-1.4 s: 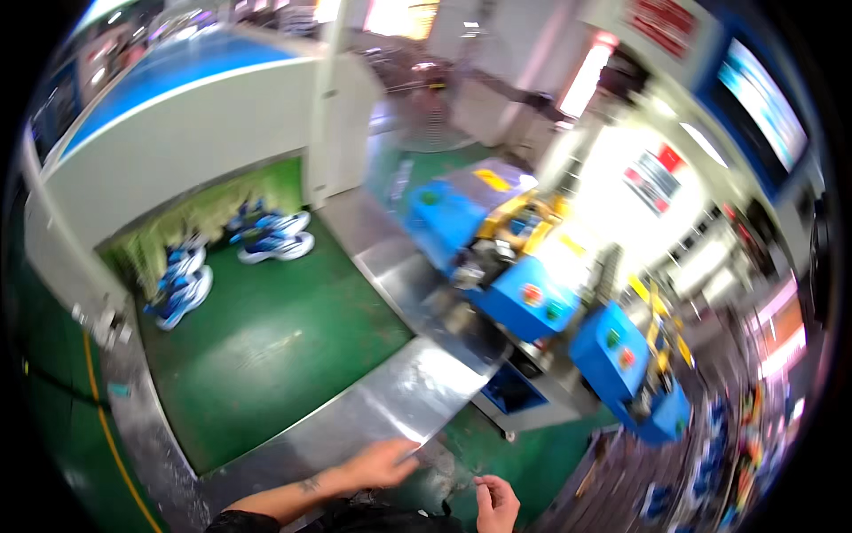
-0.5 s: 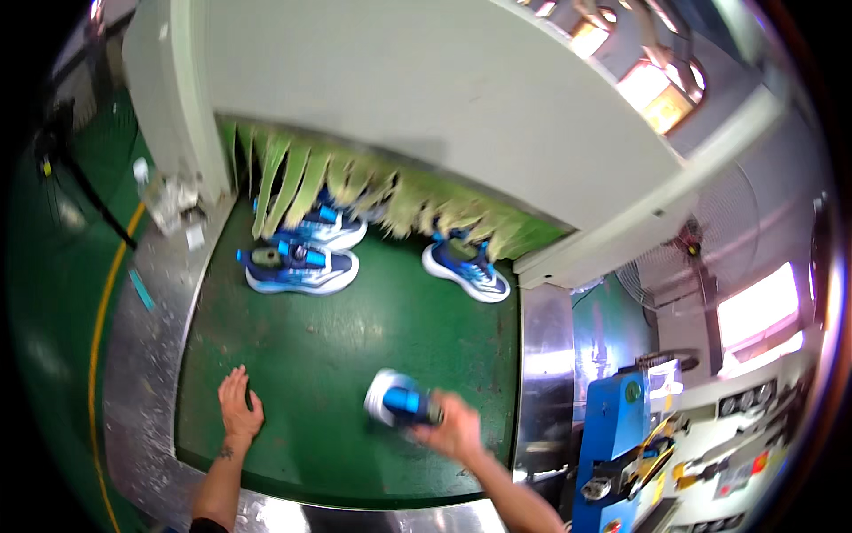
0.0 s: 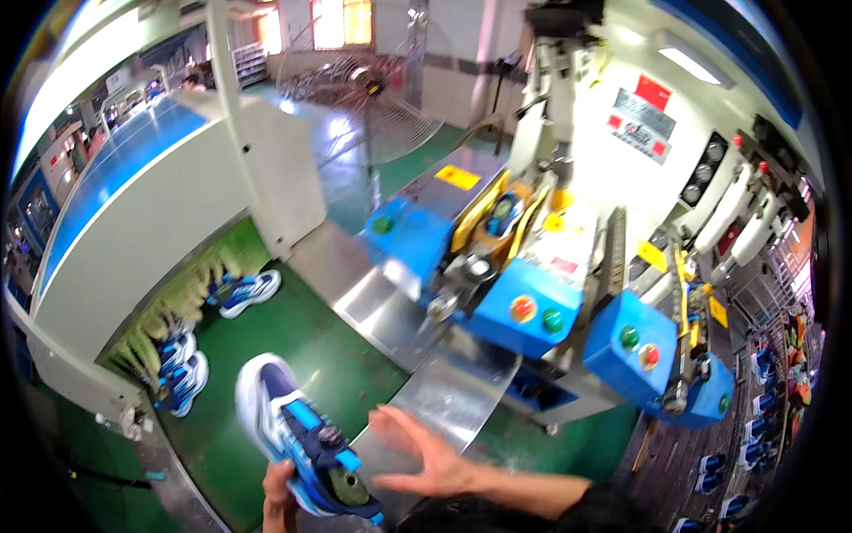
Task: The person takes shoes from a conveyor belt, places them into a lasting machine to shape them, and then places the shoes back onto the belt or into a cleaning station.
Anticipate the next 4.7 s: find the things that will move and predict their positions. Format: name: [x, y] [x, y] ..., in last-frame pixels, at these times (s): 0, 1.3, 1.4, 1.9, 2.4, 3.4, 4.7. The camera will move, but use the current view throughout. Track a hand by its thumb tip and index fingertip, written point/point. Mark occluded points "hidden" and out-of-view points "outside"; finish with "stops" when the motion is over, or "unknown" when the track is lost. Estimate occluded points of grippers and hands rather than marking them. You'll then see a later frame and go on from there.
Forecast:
blue and white sneaker: [304, 437] [513, 261] [518, 236] [501, 220] [503, 215] [541, 195] [541, 195]
blue and white sneaker: [503, 213] [423, 210] [383, 252] [393, 343] [443, 360] [429, 481] [307, 529]
blue and white sneaker: [185, 384] [185, 384] [185, 384] [185, 384] [185, 384] [185, 384] [205, 422]
left hand: [298, 463]/[315, 434] [373, 260]/[379, 257] [340, 308]/[345, 307] [359, 390]/[357, 396] [442, 430]/[420, 401] [405, 497]/[401, 493] [237, 466]/[223, 459]
right hand: [375, 476]/[367, 421] [527, 235]/[523, 244] [524, 216]/[524, 222] [505, 215]/[518, 200] [512, 221]/[519, 208] [726, 328]/[691, 325] [211, 418]/[200, 402]

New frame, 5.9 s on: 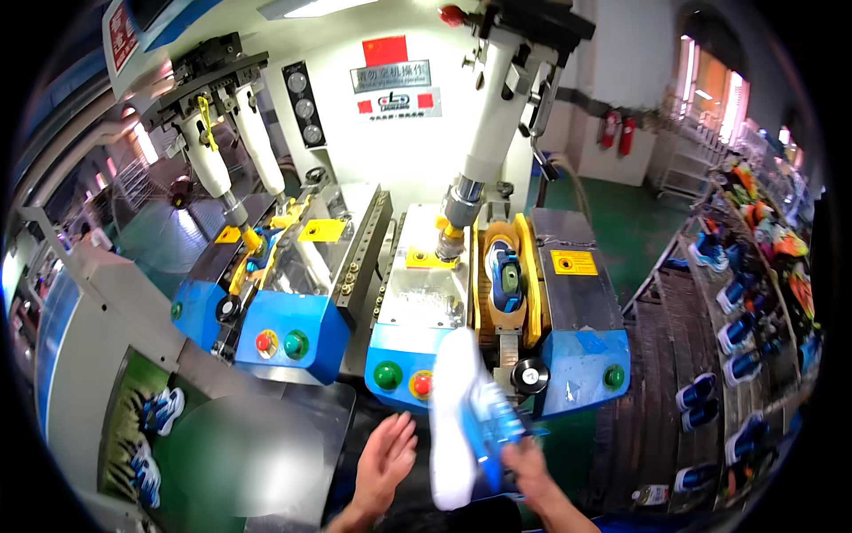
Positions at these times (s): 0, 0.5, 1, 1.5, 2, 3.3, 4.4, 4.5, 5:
blue and white sneaker: [473, 420] [593, 410] [547, 309] [500, 275] [501, 265] hidden hidden hidden hidden
blue and white sneaker: [503, 277] [509, 277] [432, 379] [335, 473] [359, 463] [269, 511] hidden hidden hidden
left hand: [406, 450]/[392, 415] [516, 278]/[493, 254] [411, 412]/[403, 381] [356, 468]/[347, 465] [341, 471]/[342, 470] outside unknown
right hand: [497, 451]/[490, 432] [611, 418]/[608, 406] [564, 306]/[555, 314] [496, 280]/[514, 262] [468, 303]/[482, 275] outside/[299, 503] unknown

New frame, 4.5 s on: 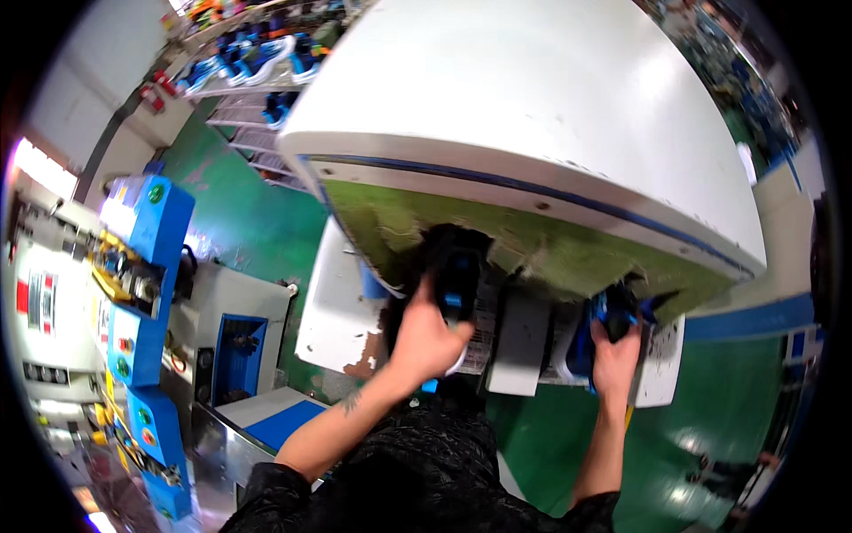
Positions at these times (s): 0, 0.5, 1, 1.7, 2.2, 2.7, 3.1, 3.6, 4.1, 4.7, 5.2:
blue and white sneaker: [75, 355] [75, 355] [75, 355] [75, 355] [75, 355] [75, 355] [98, 396] [93, 430] [234, 523] [234, 493] [237, 488]
blue and white sneaker: [453, 290] [368, 362] hidden hidden hidden hidden hidden hidden hidden hidden hidden
blue and white sneaker: [606, 330] [488, 451] hidden hidden hidden hidden hidden hidden hidden hidden hidden
blue and white sneaker: outside outside outside outside outside [215, 479] [144, 428] [122, 413] [121, 386] [111, 398] [111, 398]
left hand: [463, 330]/[429, 277] [373, 466]/[366, 451] outside outside outside [206, 502]/[202, 483] [120, 405]/[116, 414] [113, 447]/[114, 439] outside [265, 486]/[258, 502] [255, 495]/[266, 492]
right hand: [603, 328]/[629, 304] [302, 505]/[293, 504] outside outside outside [209, 489]/[190, 467] [137, 437]/[140, 419] [110, 416]/[117, 401] [118, 389]/[107, 368] [125, 418]/[108, 405] [180, 430]/[163, 416]

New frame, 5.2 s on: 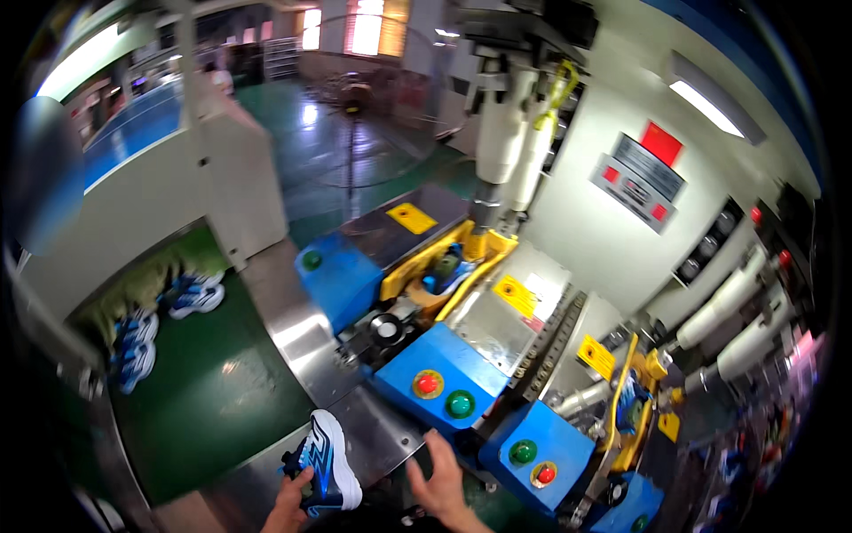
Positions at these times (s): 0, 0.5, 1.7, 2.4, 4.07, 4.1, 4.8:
blue and white sneaker: [324, 464] [193, 521] [181, 504] stops
blue and white sneaker: [134, 366] [134, 366] [187, 431] [201, 482] [186, 508] [185, 507] [194, 516]
left hand: [311, 470]/[308, 462] [210, 525]/[193, 520] [151, 423]/[142, 418] [172, 463]/[214, 459] [157, 498]/[177, 482] [157, 497]/[177, 481] [164, 497]/[180, 483]
right hand: [409, 464]/[427, 438] [362, 521]/[366, 506] [188, 433]/[193, 411] [215, 520]/[222, 478] outside/[209, 523] outside/[208, 522] outside/[224, 518]

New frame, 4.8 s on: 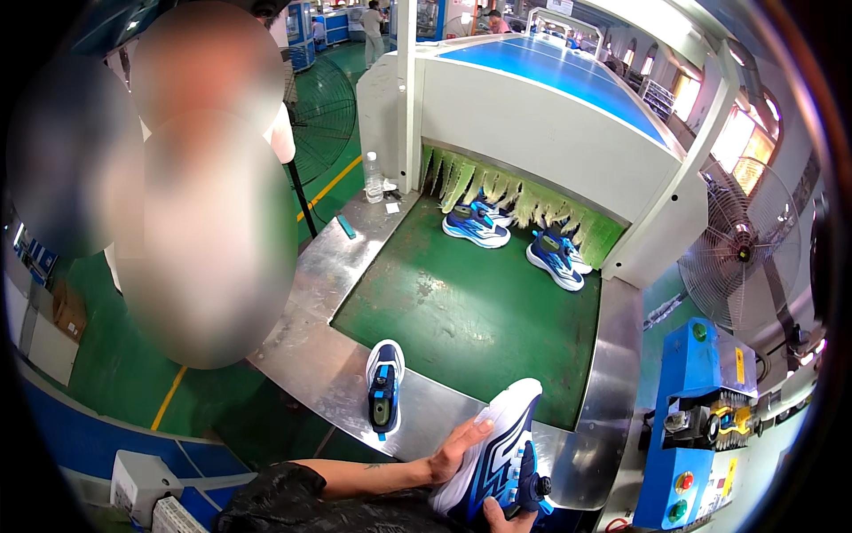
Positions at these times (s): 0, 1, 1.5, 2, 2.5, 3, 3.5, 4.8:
blue and white sneaker: hidden hidden hidden hidden hidden hidden outside [541, 528]
blue and white sneaker: [495, 456] [487, 450] [499, 456] [557, 522] hidden hidden hidden hidden
left hand: [488, 421]/[511, 420] [494, 397]/[512, 383] [507, 399]/[526, 387] [541, 501]/[542, 500] unknown
right hand: [483, 500]/[510, 472] [477, 501]/[498, 477] [471, 497]/[495, 474] outside unknown

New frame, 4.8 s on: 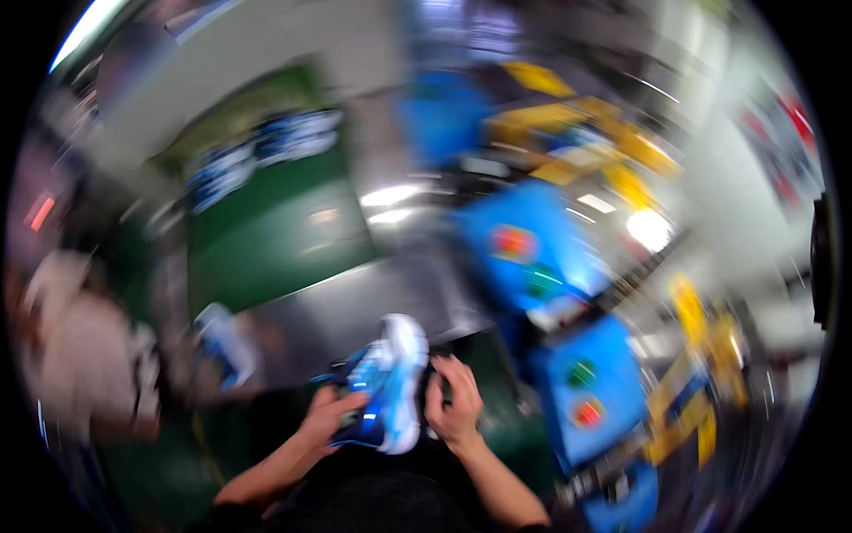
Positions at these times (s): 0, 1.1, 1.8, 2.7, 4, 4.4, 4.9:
blue and white sneaker: [224, 344] [218, 332] outside hidden hidden hidden hidden
blue and white sneaker: [383, 386] [257, 346] outside hidden hidden hidden hidden
left hand: [360, 395]/[362, 376] [204, 344]/[209, 327] outside [226, 410]/[239, 394] [259, 407]/[268, 390] [230, 371]/[238, 362] [195, 287]/[189, 278]
right hand: [440, 377]/[439, 364] [243, 363]/[266, 350] outside [167, 388]/[169, 376] [202, 354]/[205, 347] [186, 358]/[189, 352] [243, 164]/[237, 136]

